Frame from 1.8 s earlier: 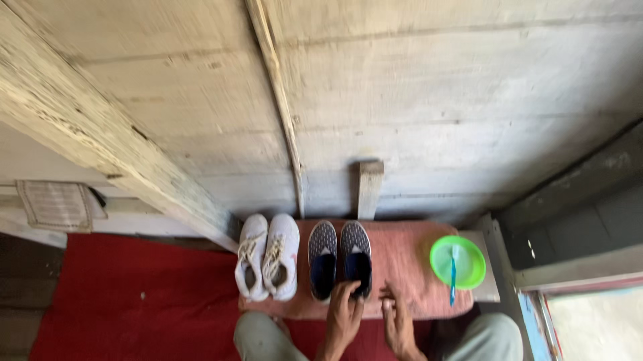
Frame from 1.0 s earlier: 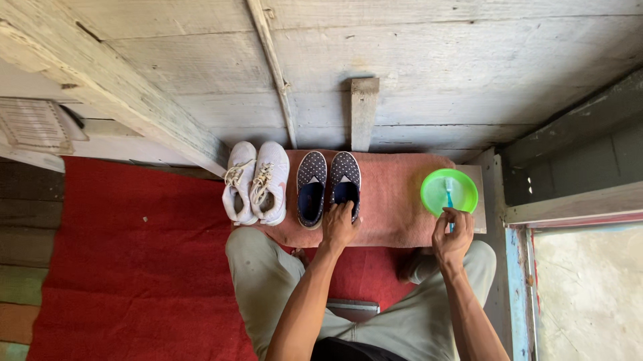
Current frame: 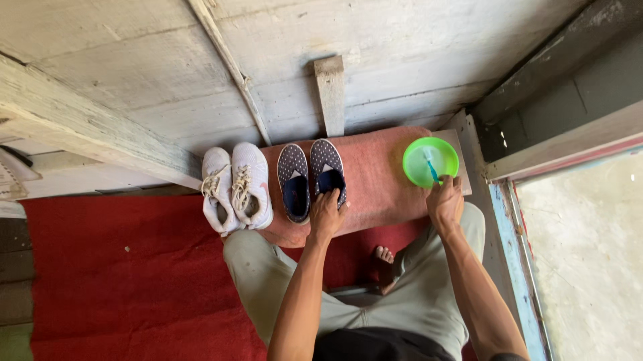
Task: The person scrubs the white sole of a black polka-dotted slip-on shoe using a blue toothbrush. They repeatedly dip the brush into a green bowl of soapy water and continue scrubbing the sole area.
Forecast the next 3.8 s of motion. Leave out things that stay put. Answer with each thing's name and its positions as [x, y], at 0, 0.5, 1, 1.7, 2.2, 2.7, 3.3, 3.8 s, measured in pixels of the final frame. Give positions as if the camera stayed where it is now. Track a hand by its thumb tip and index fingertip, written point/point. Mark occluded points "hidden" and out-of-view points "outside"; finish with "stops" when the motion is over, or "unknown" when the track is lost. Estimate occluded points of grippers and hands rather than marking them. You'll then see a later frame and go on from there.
blue toothbrush: [433, 172] [437, 171] [430, 170] [367, 191] [371, 193] [370, 195] [365, 195] [367, 190]
black polka-dot slip-on shoe: [328, 174] [338, 179] [341, 181] [343, 185] stops
left hand: [350, 203]/[338, 189] [340, 198]/[333, 191] [339, 197]/[340, 197] [331, 182]/[328, 196] [331, 184]/[331, 196] [327, 187]/[326, 200] [327, 187]/[327, 194] [324, 185]/[326, 190]
right hand: [436, 185]/[440, 180] [447, 189]/[448, 183] [442, 187]/[443, 182] [380, 206]/[379, 204] [383, 205]/[385, 207] [383, 208]/[385, 210] [379, 206]/[382, 208] [382, 204]/[383, 204]

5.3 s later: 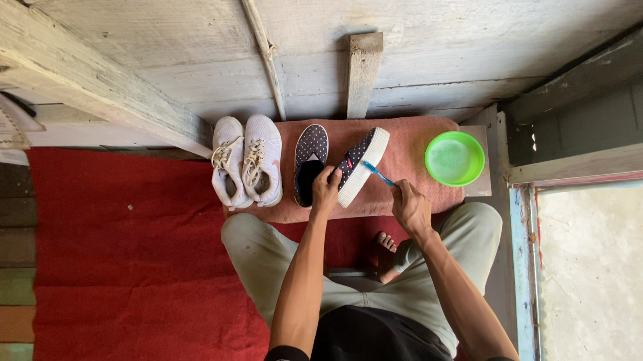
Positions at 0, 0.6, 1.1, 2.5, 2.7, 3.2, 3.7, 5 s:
blue toothbrush: [383, 178] [376, 179] [382, 172] [382, 178] [382, 177] [389, 175] [400, 174] [380, 181]
black polka-dot slip-on shoe: [360, 164] [358, 166] [359, 165] [355, 164] [355, 163] [363, 163] [373, 156] [360, 164]
black polka-dot slip-on shoe: [310, 163] [310, 163] [310, 163] [310, 163] [310, 163] [327, 151] stops
left hand: [339, 168]/[342, 172] [337, 172]/[338, 173] [338, 172]/[339, 175] [331, 163]/[326, 166] [329, 161]/[327, 165] [340, 162]/[340, 165] [356, 152]/[357, 158] [334, 154]/[329, 160]
right hand: [394, 189]/[395, 188] [392, 191]/[394, 191] [395, 185]/[396, 184] [393, 192]/[395, 194] [392, 191]/[394, 193] [400, 191]/[402, 193] [408, 192]/[410, 193] [390, 196]/[391, 197]

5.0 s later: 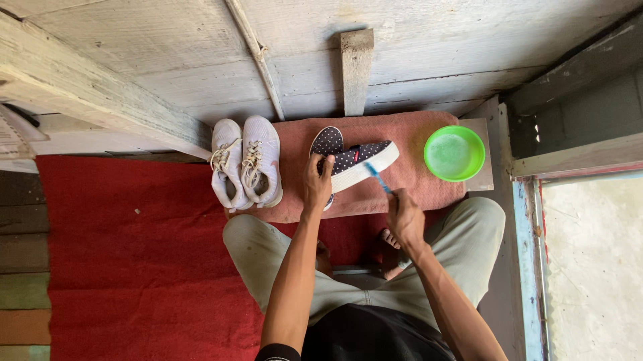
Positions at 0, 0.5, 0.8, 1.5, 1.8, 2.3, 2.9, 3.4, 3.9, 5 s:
blue toothbrush: [380, 180] [391, 176] [389, 175] [380, 181] [385, 178] [384, 178] [390, 175] [372, 186] [388, 174] [409, 180]
black polka-dot slip-on shoe: [358, 164] [357, 164] [356, 164] [356, 166] [355, 166] [354, 166] [356, 166] [355, 165] [356, 165] [373, 154]
left hand: [331, 156]/[327, 161] [330, 156]/[328, 163] [327, 155]/[325, 161] [324, 159]/[324, 165] [323, 159]/[324, 165] [322, 159]/[323, 165] [322, 159]/[323, 167] [322, 160]/[323, 167] [322, 161]/[324, 167] [385, 185]/[374, 189]
right hand: [390, 196]/[392, 196] [399, 193]/[399, 194] [398, 192]/[399, 194] [389, 196]/[391, 197] [394, 193]/[394, 194] [394, 194]/[395, 195] [398, 190]/[400, 192] [383, 201]/[387, 201] [399, 190]/[399, 191] [415, 194]/[413, 196]

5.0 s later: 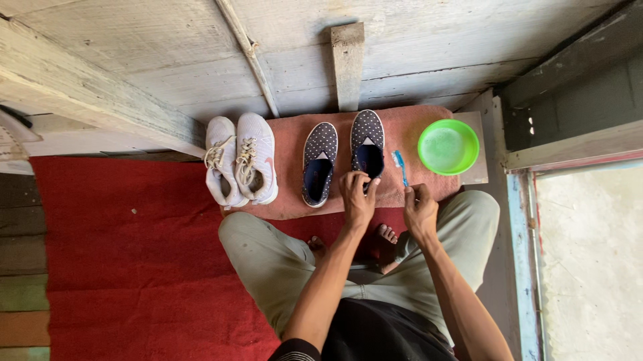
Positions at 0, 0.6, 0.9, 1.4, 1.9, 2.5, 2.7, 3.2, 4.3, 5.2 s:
blue toothbrush: [404, 173] [409, 170] [405, 171] [408, 171] [407, 170] [411, 168] [404, 171] [390, 169] [384, 176] [382, 176]
black polka-dot slip-on shoe: [368, 148] [366, 153] [366, 153] [366, 153] [366, 153] [363, 162] [352, 164] [349, 159] [345, 170] [349, 169]
black polka-dot slip-on shoe: [318, 164] [315, 166] [316, 165] [293, 161] stops
left hand: [380, 179]/[369, 183] [310, 168]/[284, 157] [302, 172]/[301, 168] [283, 173]/[281, 172] [375, 187]/[369, 172] [347, 169]/[346, 168] [338, 170]/[335, 168] [317, 161]/[319, 159] [311, 164]/[312, 163] [317, 165]/[317, 165]
right hand: [410, 187]/[408, 190] [415, 185]/[412, 188] [411, 185]/[409, 190] [415, 185]/[412, 188] [414, 185]/[411, 187] [418, 185]/[412, 189] [412, 188]/[407, 190] [398, 182]/[400, 183] [396, 193]/[397, 194] [391, 192]/[393, 193]

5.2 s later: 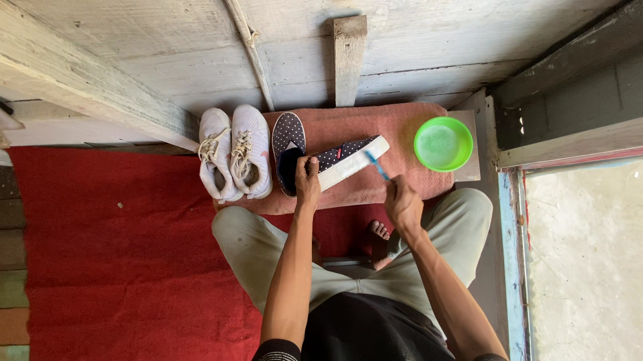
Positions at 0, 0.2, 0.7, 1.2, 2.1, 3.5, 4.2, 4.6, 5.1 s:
blue toothbrush: [380, 168] [370, 176] [380, 166] [383, 168] [380, 167] [379, 162] [370, 171] [362, 175] [375, 169]
left hand: [314, 156]/[314, 156] [314, 157]/[314, 157] [314, 155]/[314, 156] [314, 156]/[314, 157] [315, 157]/[315, 157] [321, 145]/[323, 145] [323, 144]/[323, 144] [317, 146]/[318, 147] [323, 150]/[325, 150]
right hand: [389, 184]/[390, 186] [380, 191]/[382, 193] [390, 184]/[391, 185] [391, 183]/[394, 184] [391, 180]/[392, 180] [387, 178]/[389, 180] [380, 187]/[379, 190] [371, 190]/[373, 192] [383, 187]/[384, 189]

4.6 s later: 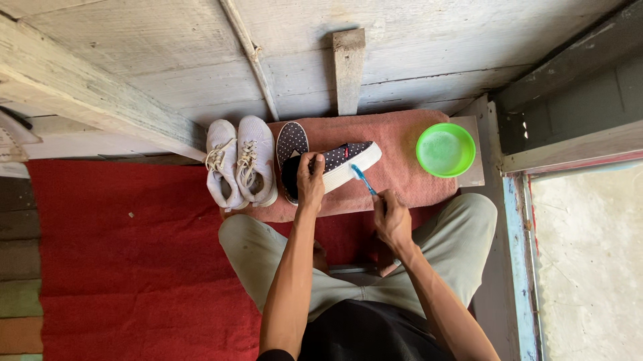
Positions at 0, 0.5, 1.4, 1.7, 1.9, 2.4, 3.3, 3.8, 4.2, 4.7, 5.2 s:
blue toothbrush: [366, 183] [378, 177] [380, 174] [379, 173] [364, 185] [378, 176] [377, 202] [380, 180] stops
black polka-dot slip-on shoe: [343, 165] [355, 165] [350, 165] [348, 166] [348, 167] [348, 167] [352, 187] [350, 170] stops
left hand: [320, 155]/[321, 156] [327, 159]/[328, 159] [319, 160]/[320, 161] [316, 160]/[317, 161] [316, 160]/[317, 162] [316, 159]/[317, 161] [322, 182]/[326, 184] [318, 164]/[318, 163] [316, 161]/[316, 161] [313, 162]/[315, 163] [314, 169]/[318, 170]
right hand: [374, 198]/[377, 200] [387, 194]/[388, 196] [389, 190]/[392, 192] [388, 190]/[390, 193] [375, 199]/[378, 200] [387, 190]/[389, 193] [385, 215]/[390, 220] [388, 196]/[390, 197] [383, 194]/[385, 196] [390, 191]/[392, 194] [388, 195]/[388, 198]

